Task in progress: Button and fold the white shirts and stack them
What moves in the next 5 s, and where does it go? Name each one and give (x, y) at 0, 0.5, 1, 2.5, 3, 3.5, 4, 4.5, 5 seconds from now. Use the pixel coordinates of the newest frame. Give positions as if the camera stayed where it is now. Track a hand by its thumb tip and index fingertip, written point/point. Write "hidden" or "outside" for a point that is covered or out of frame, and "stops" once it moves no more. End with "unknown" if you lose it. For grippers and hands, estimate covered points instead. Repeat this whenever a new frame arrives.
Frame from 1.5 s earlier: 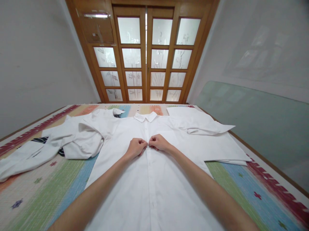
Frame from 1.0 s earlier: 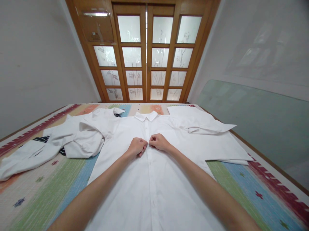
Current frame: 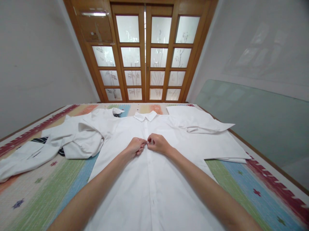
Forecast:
left hand: (147, 142)/(142, 145) (145, 143)/(146, 146) (145, 143)/(147, 140) (148, 144)/(149, 145) (146, 145)/(148, 146) (148, 149)/(152, 143) (150, 156)/(153, 153) (144, 164)/(150, 160) (144, 166)/(144, 168)
right hand: (149, 144)/(148, 143) (148, 145)/(148, 144) (148, 145)/(148, 143) (153, 145)/(154, 144) (161, 142)/(162, 145) (162, 152)/(159, 145) (171, 206)/(159, 199) (145, 172)/(152, 171) (149, 163)/(151, 166)

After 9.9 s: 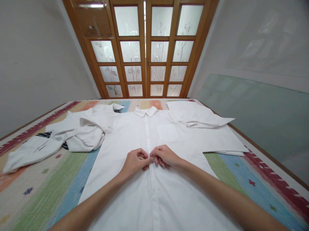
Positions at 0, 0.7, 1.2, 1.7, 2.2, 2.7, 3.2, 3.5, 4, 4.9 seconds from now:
left hand: (153, 159)/(147, 160) (150, 159)/(148, 162) (152, 159)/(148, 162) (154, 159)/(149, 162) (153, 158)/(149, 161) (152, 157)/(149, 161) (151, 157)/(148, 161) (150, 157)/(147, 161) (148, 157)/(147, 158) (147, 162)/(153, 155)
right hand: (153, 154)/(151, 158) (152, 158)/(151, 160) (152, 159)/(151, 161) (152, 158)/(152, 160) (152, 158)/(152, 160) (152, 158)/(152, 159) (153, 158)/(152, 159) (153, 158)/(152, 160) (151, 157)/(150, 158) (157, 166)/(154, 156)

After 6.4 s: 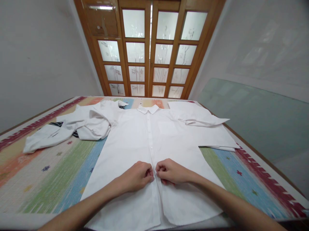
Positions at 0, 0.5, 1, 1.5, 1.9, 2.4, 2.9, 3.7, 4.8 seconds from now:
left hand: (152, 178)/(152, 180) (151, 179)/(151, 182) (154, 177)/(150, 183) (153, 177)/(151, 181) (155, 176)/(153, 182) (154, 178)/(153, 183) (155, 178)/(155, 188) (153, 177)/(152, 184) (154, 175)/(153, 180)
right hand: (161, 176)/(158, 179) (160, 176)/(158, 179) (158, 176)/(156, 180) (157, 178)/(156, 178) (155, 178)/(156, 178) (155, 177)/(155, 178) (156, 174)/(155, 180) (156, 175)/(156, 181) (156, 178)/(155, 180)

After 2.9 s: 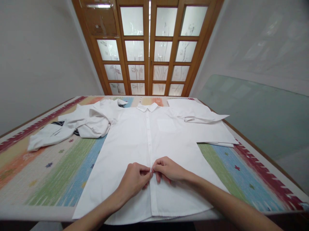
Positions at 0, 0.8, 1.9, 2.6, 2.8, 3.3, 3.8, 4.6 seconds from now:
left hand: (153, 173)/(153, 182) (152, 173)/(150, 179) (153, 170)/(151, 175) (151, 171)/(150, 176) (150, 172)/(149, 178) (148, 178)/(149, 183) (146, 167)/(144, 173) (156, 143)/(157, 134)
right hand: (154, 170)/(153, 175) (154, 170)/(154, 176) (155, 173)/(154, 175) (154, 173)/(154, 175) (154, 173)/(154, 176) (152, 171)/(152, 171) (149, 169)/(151, 168) (171, 129)/(170, 127)

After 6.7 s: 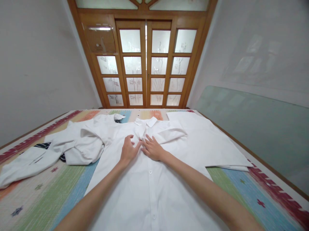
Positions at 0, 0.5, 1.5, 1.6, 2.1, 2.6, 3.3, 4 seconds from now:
left hand: (140, 142)/(135, 137) (132, 136)/(130, 135) (118, 131)/(117, 128) (119, 131)/(117, 129) (120, 131)/(117, 130) (120, 132)/(117, 133) (126, 138)/(123, 138) (122, 146)/(123, 141)
right hand: (141, 149)/(139, 142) (145, 148)/(142, 143) (170, 136)/(167, 134) (173, 136)/(170, 134) (182, 135)/(179, 134) (185, 132)/(183, 131) (187, 134)/(184, 134) (188, 137)/(183, 131)

